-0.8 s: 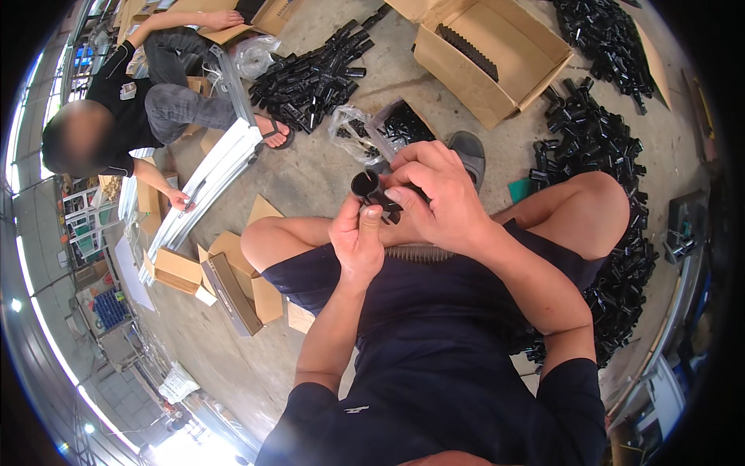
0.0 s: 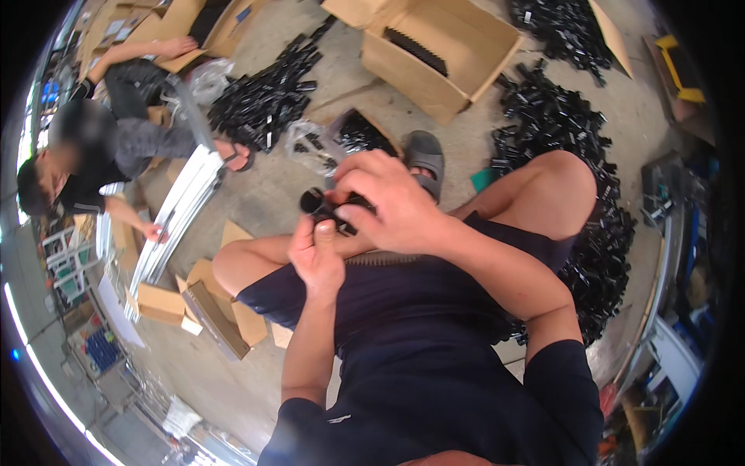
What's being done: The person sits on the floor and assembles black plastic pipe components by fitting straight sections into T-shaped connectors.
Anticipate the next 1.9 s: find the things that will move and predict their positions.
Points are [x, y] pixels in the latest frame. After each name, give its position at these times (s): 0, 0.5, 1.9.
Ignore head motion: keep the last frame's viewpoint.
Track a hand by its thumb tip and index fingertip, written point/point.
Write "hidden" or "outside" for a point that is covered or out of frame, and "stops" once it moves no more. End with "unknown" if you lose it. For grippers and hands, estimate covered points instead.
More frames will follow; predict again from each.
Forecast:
black plastic T-shaped pipe connector: [328, 210] [304, 203] hidden
left hand: [328, 218]/[327, 195] [292, 212]/[298, 193] [253, 152]/[251, 137]
right hand: [351, 208]/[349, 197] [332, 214]/[332, 199] [639, 172]/[638, 165]

